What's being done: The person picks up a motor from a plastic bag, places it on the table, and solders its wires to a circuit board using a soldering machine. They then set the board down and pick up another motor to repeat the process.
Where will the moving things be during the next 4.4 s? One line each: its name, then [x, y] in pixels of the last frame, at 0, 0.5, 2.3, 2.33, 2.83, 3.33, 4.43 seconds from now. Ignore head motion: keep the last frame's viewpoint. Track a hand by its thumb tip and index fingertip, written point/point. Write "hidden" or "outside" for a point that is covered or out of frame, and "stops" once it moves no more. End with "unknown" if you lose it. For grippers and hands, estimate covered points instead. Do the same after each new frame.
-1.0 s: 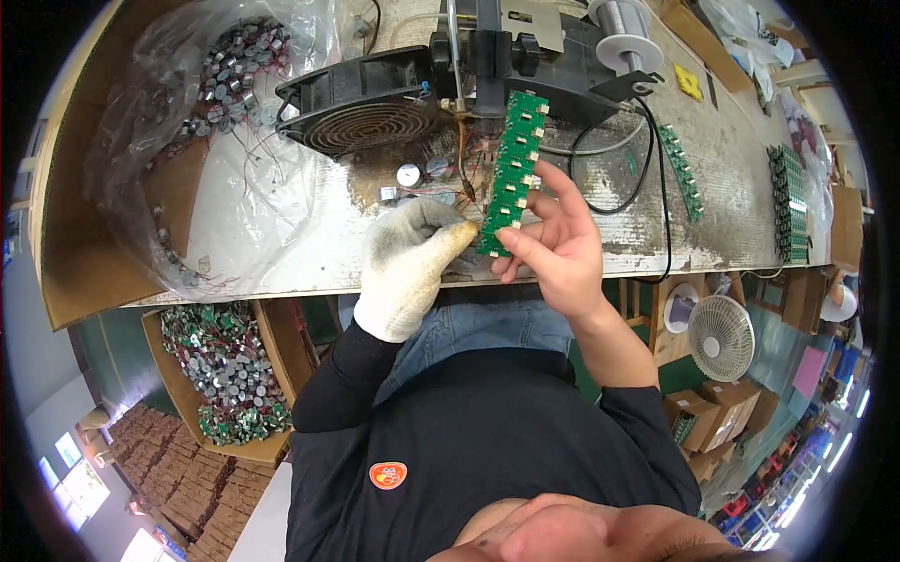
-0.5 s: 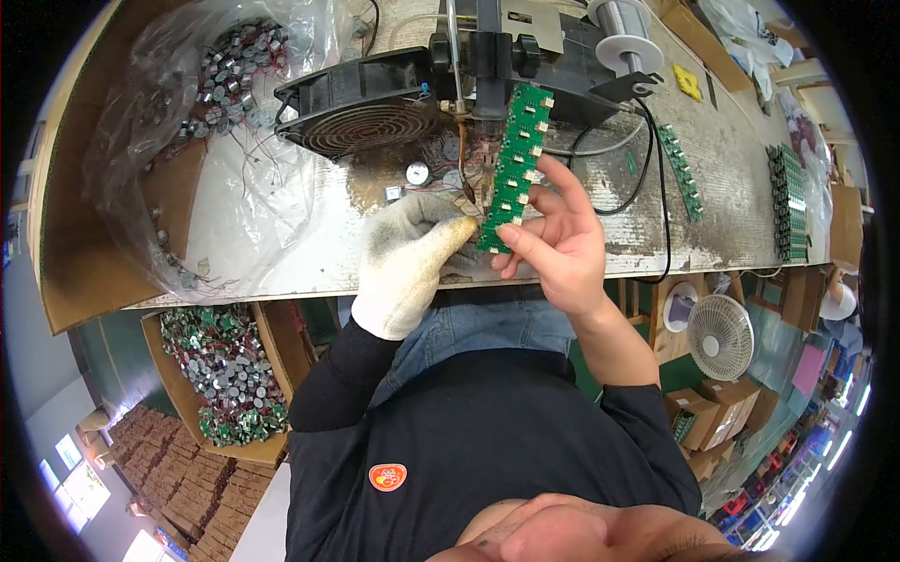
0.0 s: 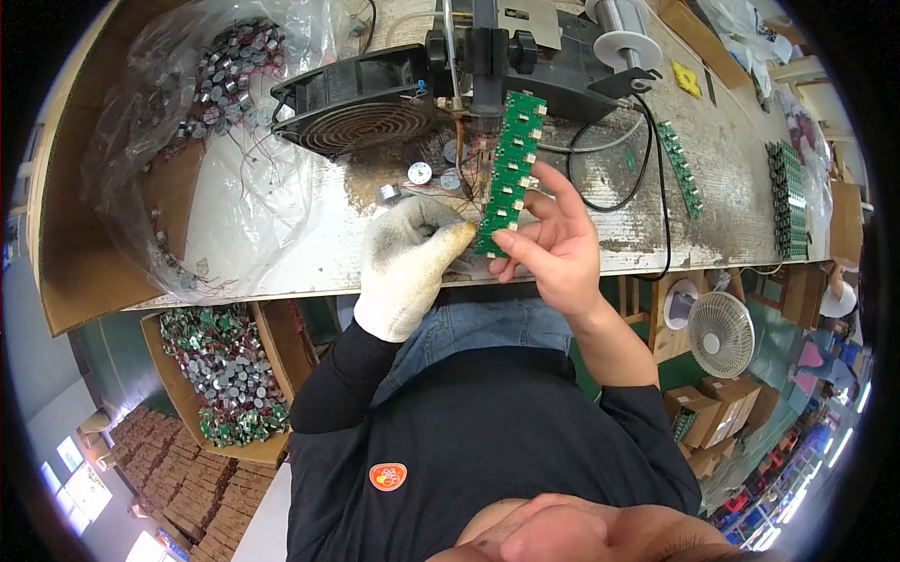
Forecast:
green circuit board strip: [510, 174] hidden [526, 166] [519, 167] [517, 167] [513, 161] [522, 149]
left hand: [464, 227]/[462, 229] [467, 226]/[466, 229] [347, 229]/[348, 213] [367, 237]/[369, 221] [433, 235]/[439, 225] [462, 236]/[465, 233] [459, 232]/[461, 232]

